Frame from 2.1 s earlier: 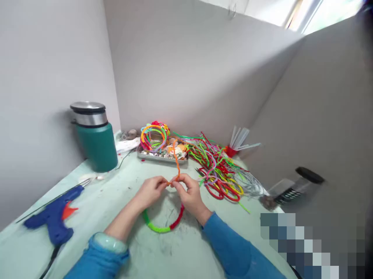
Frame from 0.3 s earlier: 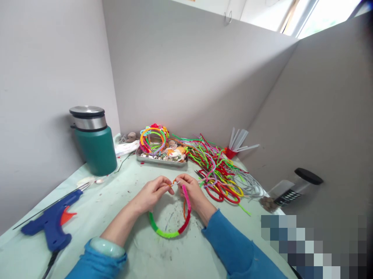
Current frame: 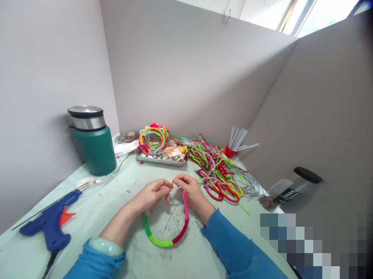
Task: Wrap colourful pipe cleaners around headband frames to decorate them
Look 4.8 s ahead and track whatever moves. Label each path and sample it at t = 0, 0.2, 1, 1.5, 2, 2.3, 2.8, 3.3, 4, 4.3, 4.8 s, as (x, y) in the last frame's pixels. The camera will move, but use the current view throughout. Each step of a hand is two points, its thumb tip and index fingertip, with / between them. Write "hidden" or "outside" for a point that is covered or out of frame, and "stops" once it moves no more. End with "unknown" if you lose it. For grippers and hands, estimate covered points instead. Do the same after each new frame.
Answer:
headband frame wrapped in green, red and pink: (167, 244) (164, 249) (159, 238) (159, 239) (160, 235) (162, 229) (163, 233) (160, 243) (161, 244) (161, 243) (161, 237)
orange pipe cleaner: (172, 186) (171, 189) (167, 193) (166, 192) (178, 193) (175, 187) (180, 211) (172, 190) (171, 188) stops
left hand: (171, 189)/(173, 189) (172, 193)/(173, 193) (168, 190)/(166, 194) (170, 192)/(167, 196) (169, 185)/(169, 188) (166, 183)/(167, 184) (169, 186)/(169, 188) (171, 192)/(171, 193) (170, 189)/(167, 197) (170, 189)/(170, 195) (166, 185)/(167, 191)
right hand: (176, 181)/(175, 182) (174, 183)/(173, 184) (167, 199)/(167, 196) (166, 204)/(169, 193) (194, 170)/(188, 170) (172, 183)/(168, 189) (172, 186)/(172, 186) (174, 184)/(175, 185) (173, 185)/(174, 187) (173, 184)/(173, 187) (172, 192)/(169, 194)

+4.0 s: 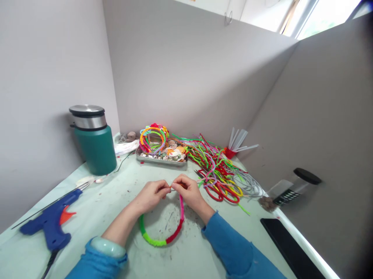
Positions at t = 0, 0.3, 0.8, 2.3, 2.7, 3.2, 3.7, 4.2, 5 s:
headband frame wrapped in green, red and pink: (161, 243) (162, 243) (161, 237) (158, 245) (165, 252) (162, 261) (163, 262) (165, 240) (160, 236)
orange pipe cleaner: (171, 188) (171, 188) (170, 189) (175, 184) (177, 185) (175, 190) (175, 190) (168, 192) (169, 203)
left hand: (171, 189)/(167, 197) (171, 189)/(170, 195) (166, 185)/(167, 191) (172, 195)/(170, 198) (176, 192)/(170, 204) (178, 199)/(174, 201) (177, 199)/(170, 204) (170, 185)/(166, 193) (170, 184)/(168, 190)
right hand: (174, 185)/(174, 187) (174, 184)/(173, 187) (172, 192)/(169, 194) (181, 178)/(179, 182) (181, 177)/(179, 181) (178, 180)/(177, 184) (178, 181)/(177, 185) (170, 198)/(169, 202) (177, 180)/(174, 184)

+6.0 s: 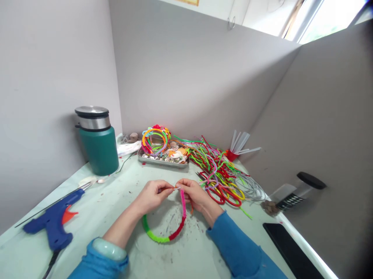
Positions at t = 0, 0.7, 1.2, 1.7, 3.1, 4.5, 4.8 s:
headband frame wrapped in green, red and pink: (164, 240) (161, 245) (161, 241) (160, 240) (157, 250) (159, 240) (162, 241)
orange pipe cleaner: (188, 201) (171, 191) (170, 194) (181, 193) (174, 191) (181, 195) (178, 191)
right hand: (177, 187)/(178, 188) (173, 192)/(172, 194) (173, 196)/(171, 194) (182, 180)/(178, 185) (175, 188)/(176, 191) (183, 180)/(174, 189) (177, 186)/(168, 196)

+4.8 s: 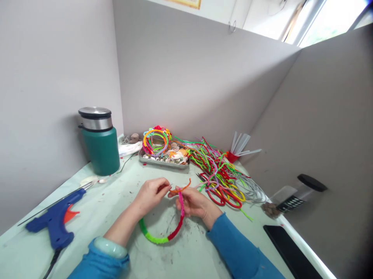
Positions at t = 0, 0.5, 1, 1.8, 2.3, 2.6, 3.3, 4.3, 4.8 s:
headband frame wrapped in green, red and pink: (162, 241) (161, 242) (160, 248) (160, 245) (157, 245) (157, 246) (157, 247) (159, 244) (156, 246)
orange pipe cleaner: (178, 191) (174, 191) (173, 190) (173, 193) (178, 201) (180, 204) (174, 191) (173, 192) (175, 200)
left hand: (169, 187)/(169, 191) (171, 191)/(171, 191) (170, 195)/(171, 197) (172, 190)/(170, 197) (170, 190)/(169, 195) (170, 190)/(170, 194) (170, 193)/(170, 195) (171, 190)/(170, 196) (169, 190)/(168, 194)
right hand: (177, 187)/(169, 196) (174, 191)/(173, 194) (177, 187)/(176, 189) (179, 189)/(174, 193) (181, 185)/(179, 192) (174, 195)/(171, 199) (177, 191)/(176, 194) (180, 186)/(175, 191) (177, 193)/(175, 194)

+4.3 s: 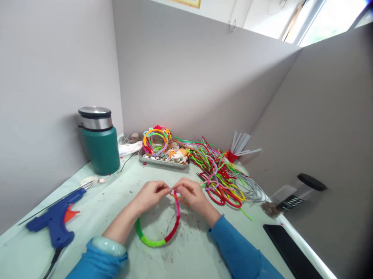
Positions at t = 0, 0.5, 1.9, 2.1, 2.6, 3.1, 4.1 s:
orange pipe cleaner: (173, 191) (175, 200) (173, 191) (172, 192) (172, 194) (174, 199) (172, 192)
right hand: (180, 186)/(175, 190) (177, 193)/(175, 194) (177, 190)/(176, 192) (177, 195)/(175, 197) (174, 199)/(175, 192) (180, 186)/(176, 189) (176, 189)/(176, 192)

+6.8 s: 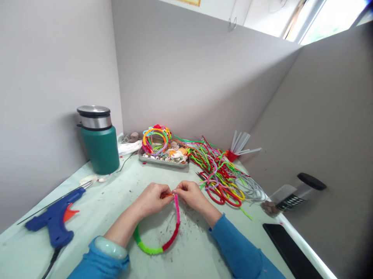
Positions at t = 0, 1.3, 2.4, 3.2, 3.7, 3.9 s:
left hand: (172, 197)/(168, 202) (171, 195)/(170, 199) (170, 191)/(171, 193) (173, 195)/(170, 200) (168, 191)/(170, 193) (168, 189)/(169, 192)

